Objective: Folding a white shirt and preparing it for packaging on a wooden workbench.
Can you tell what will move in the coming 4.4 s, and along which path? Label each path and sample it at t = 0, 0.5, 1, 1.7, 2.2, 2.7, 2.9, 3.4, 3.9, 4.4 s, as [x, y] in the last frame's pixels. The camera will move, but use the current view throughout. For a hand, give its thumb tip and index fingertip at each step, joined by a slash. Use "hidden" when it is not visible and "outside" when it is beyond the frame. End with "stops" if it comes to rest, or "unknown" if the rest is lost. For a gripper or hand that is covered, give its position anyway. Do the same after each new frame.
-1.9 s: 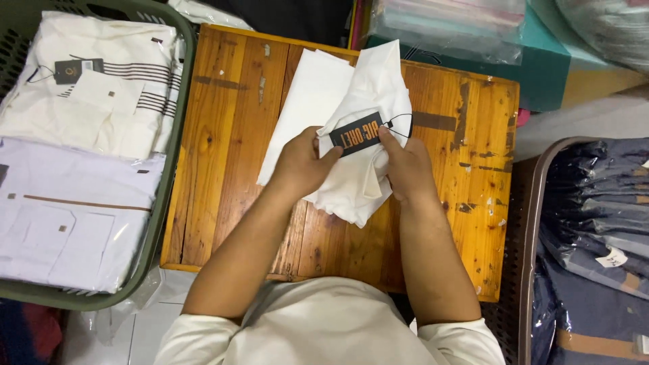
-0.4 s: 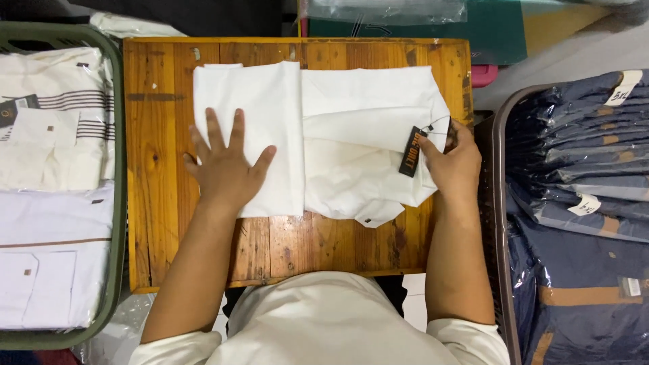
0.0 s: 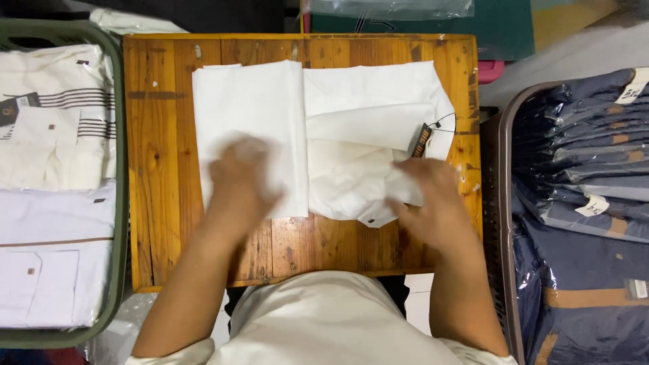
white shirt with black hang tag: [319, 142] [319, 143] [321, 131] [321, 132] [322, 131] [325, 128] [322, 130] [319, 134] [319, 137] [323, 140]
left hand: [284, 191]/[269, 151] [309, 198]/[323, 175] [299, 183]/[316, 164] [300, 185]/[319, 176] [298, 181]/[319, 172] [302, 183]/[323, 172] [335, 205]/[334, 166] [341, 221]/[329, 192] [303, 165]/[300, 134] [283, 148]/[275, 130]
right hand: [390, 201]/[396, 164] [420, 174]/[409, 162] [449, 129]/[436, 127] [398, 200]/[419, 165] [365, 191]/[405, 143] [375, 149]/[394, 162] [400, 164]/[398, 167] [411, 207]/[417, 201] [447, 173]/[456, 174] [429, 170]/[444, 151]

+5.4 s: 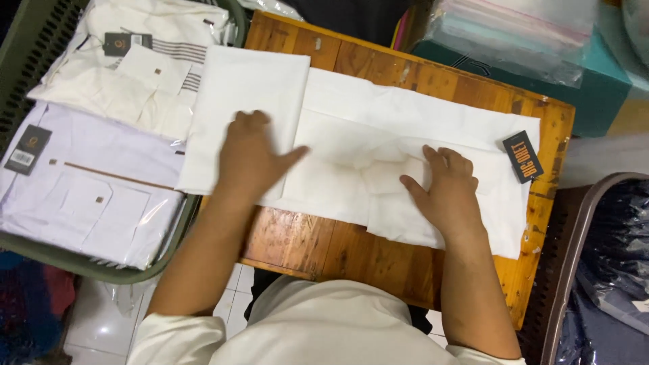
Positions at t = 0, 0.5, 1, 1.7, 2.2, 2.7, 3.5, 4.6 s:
white shirt with black hang tag: [355, 152] [339, 146] [319, 150] [326, 149] [336, 151] [327, 148] stops
left hand: [302, 152]/[267, 124] [167, 118]/[171, 106] [174, 128]/[174, 107] [223, 196]/[233, 145] [200, 194]/[209, 158] [176, 126]/[170, 132] [175, 119]/[178, 125] [166, 114]/[174, 117]
right hand: [407, 177]/[428, 152] [388, 172]/[422, 139] [225, 113]/[237, 102] [229, 107]/[239, 96] [241, 109]/[255, 99] [222, 111]/[238, 101] [234, 121]/[247, 118] [263, 119]/[269, 113]

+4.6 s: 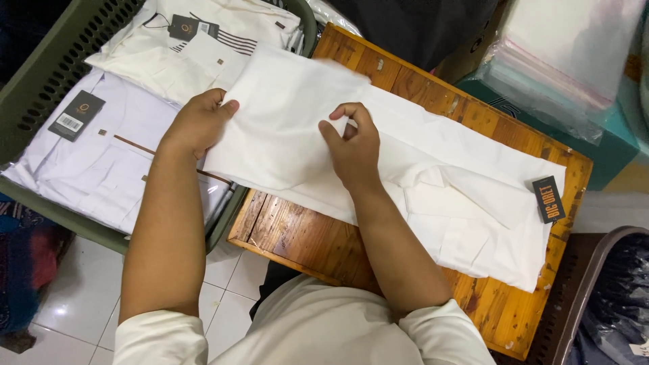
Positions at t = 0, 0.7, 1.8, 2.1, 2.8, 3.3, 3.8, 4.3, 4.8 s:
white shirt with black hang tag: [380, 165] [377, 171] [381, 171] [379, 167] [381, 170] [390, 167] [386, 163] [419, 169] [457, 187]
left hand: [230, 104]/[234, 109] [304, 209]/[304, 169] [258, 154]/[273, 141] [281, 176]/[300, 159] [295, 208]/[302, 196] [238, 105]/[224, 105] [238, 99]/[236, 103] [336, 109]/[332, 112] [479, 191]/[456, 179]
right hand: [328, 126]/[337, 122] [316, 173]/[333, 142] [330, 127]/[349, 83] [349, 121]/[343, 99] [358, 119]/[348, 106] [269, 159]/[298, 111] [275, 152]/[304, 111] [332, 153]/[340, 123] [478, 148]/[436, 141]

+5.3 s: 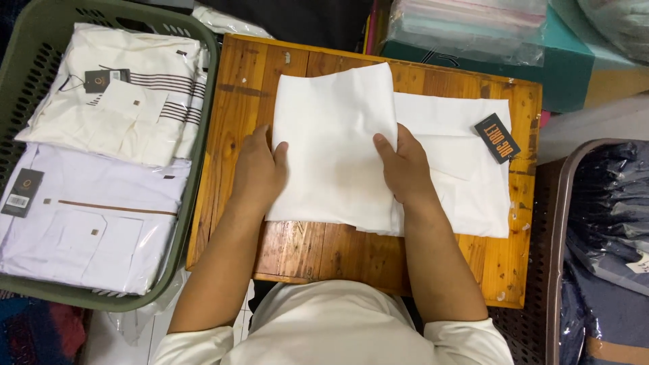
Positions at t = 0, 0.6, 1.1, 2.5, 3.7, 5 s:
left hand: [281, 144]/[266, 128] [285, 148]/[266, 138] [405, 167]/[414, 159] [299, 139]/[285, 123] [285, 139]/[279, 146] [390, 146]/[371, 156]
right hand: [376, 133]/[384, 122] [427, 158]/[436, 125] [463, 172]/[454, 160] [460, 162]/[472, 142] [393, 96]/[402, 88] [387, 141]/[345, 144]

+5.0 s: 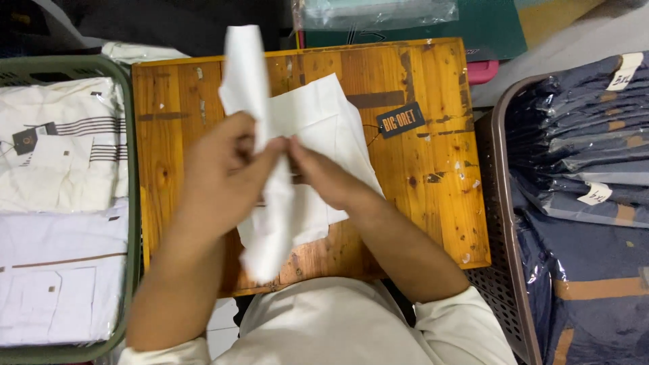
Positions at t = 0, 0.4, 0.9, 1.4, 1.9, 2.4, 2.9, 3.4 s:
white shirt with black hang tag: [294, 162] [315, 160] [297, 153] [294, 161] [292, 162] [293, 160] [287, 151] [316, 151]
left hand: [283, 142]/[262, 158] [275, 104]/[267, 95] [214, 110]/[215, 107] [265, 171]/[223, 139] [297, 189]/[284, 152] [269, 171]/[233, 157] [273, 160]/[254, 128] [321, 193]/[334, 189]
right hand: [291, 136]/[262, 148] [345, 123]/[333, 132] [333, 121]/[328, 120] [330, 133]/[332, 123] [333, 125]/[347, 111] [322, 152]/[346, 123] [308, 157]/[320, 129] [357, 110]/[334, 116]

